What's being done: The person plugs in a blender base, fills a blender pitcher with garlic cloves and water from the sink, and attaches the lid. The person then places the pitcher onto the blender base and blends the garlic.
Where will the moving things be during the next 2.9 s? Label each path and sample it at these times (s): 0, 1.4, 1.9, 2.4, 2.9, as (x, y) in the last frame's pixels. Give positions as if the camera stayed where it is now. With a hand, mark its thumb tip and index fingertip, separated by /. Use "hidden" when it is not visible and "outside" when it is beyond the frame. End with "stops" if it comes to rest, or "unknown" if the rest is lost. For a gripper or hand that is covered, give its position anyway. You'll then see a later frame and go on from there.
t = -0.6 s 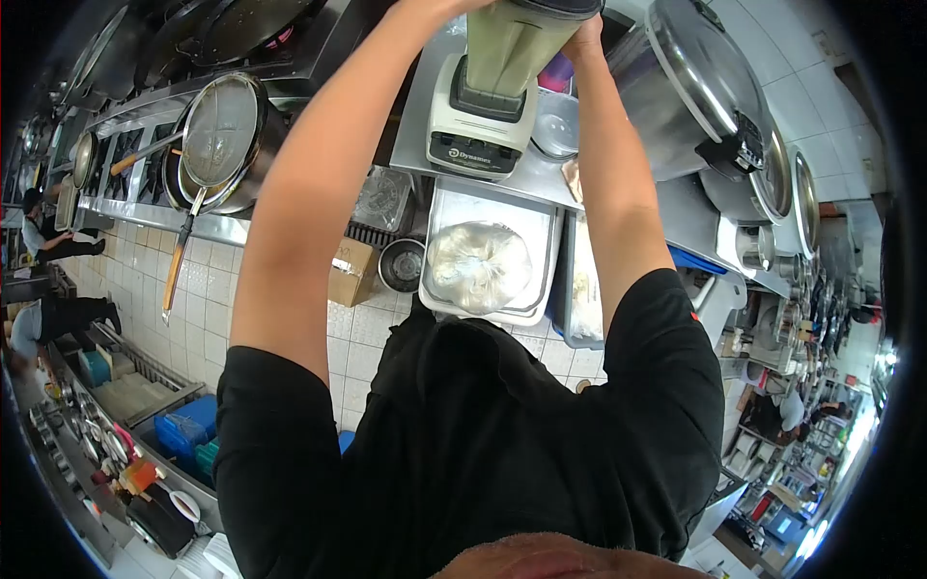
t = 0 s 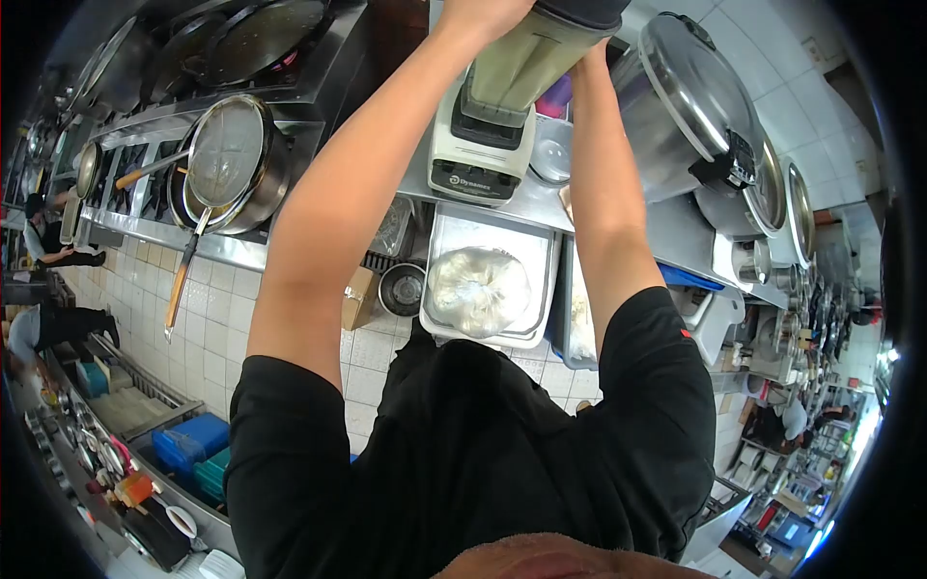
round black blender lid: (577, 12) (557, 27) (567, 11) (561, 20) (559, 21)
left hand: outside (602, 6)/outside outside outside outside
right hand: outside (577, 9)/(555, 4) outside (577, 8)/(557, 2) (575, 13)/(555, 10)

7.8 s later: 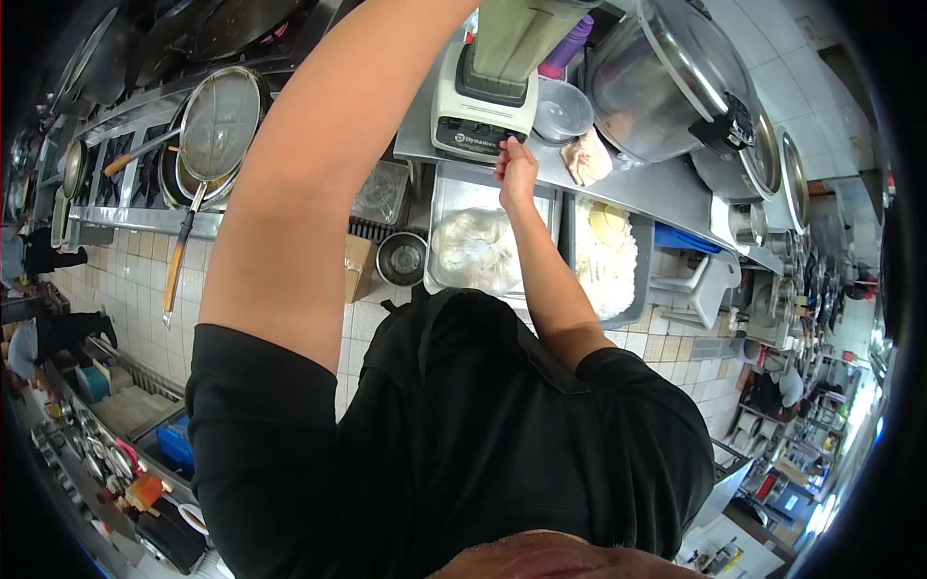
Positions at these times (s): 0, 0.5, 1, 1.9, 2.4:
round black blender lid: hidden hidden outside (554, 142) (549, 201)

